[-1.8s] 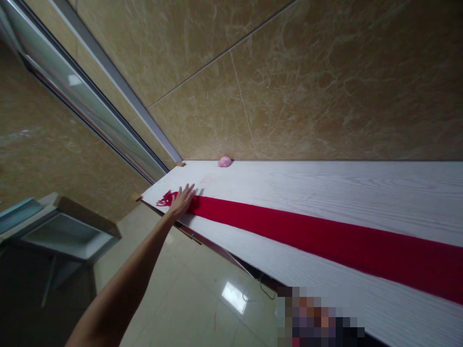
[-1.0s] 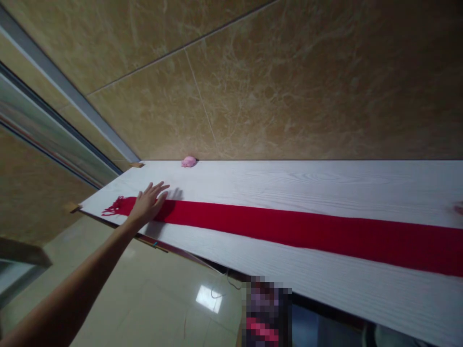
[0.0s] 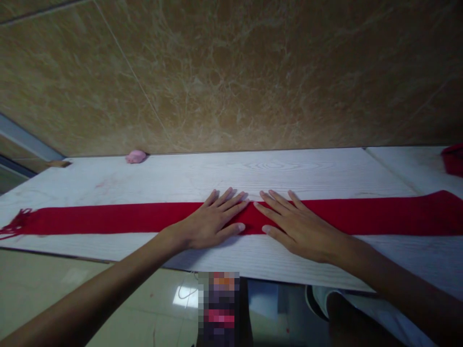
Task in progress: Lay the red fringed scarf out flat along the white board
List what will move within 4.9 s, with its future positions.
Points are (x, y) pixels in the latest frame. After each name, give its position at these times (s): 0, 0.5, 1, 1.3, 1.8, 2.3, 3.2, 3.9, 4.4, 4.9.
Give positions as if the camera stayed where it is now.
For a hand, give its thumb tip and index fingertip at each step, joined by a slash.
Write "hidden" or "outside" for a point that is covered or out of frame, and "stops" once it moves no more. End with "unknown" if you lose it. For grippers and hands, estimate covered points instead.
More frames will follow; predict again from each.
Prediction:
red fringed scarf: (252, 218) (255, 214) (255, 219) (255, 215) (255, 215) (259, 214) (254, 214) (258, 210) (254, 209) (255, 206)
left hand: (244, 227)/(251, 200) (243, 194)/(241, 191) (253, 213)/(247, 205) (244, 205)/(248, 198) (240, 200)/(243, 196) (258, 235)/(259, 203) (251, 234)/(250, 199) (247, 228)/(253, 214) (247, 223)/(250, 221) (284, 254)/(296, 241)
right hand: (261, 227)/(251, 204) (266, 193)/(267, 192) (257, 207)/(269, 206) (259, 203)/(262, 205) (262, 200)/(264, 201) (261, 226)/(254, 199) (303, 232)/(295, 198) (309, 229)/(298, 207) (278, 223)/(267, 206) (289, 216)/(273, 198)

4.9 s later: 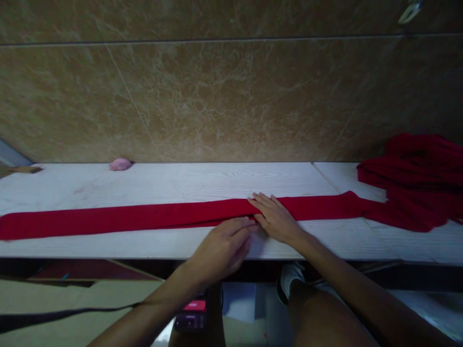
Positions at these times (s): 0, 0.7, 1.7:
left hand: (247, 237)/(256, 228) (255, 230)/(246, 217) (176, 216)/(174, 218)

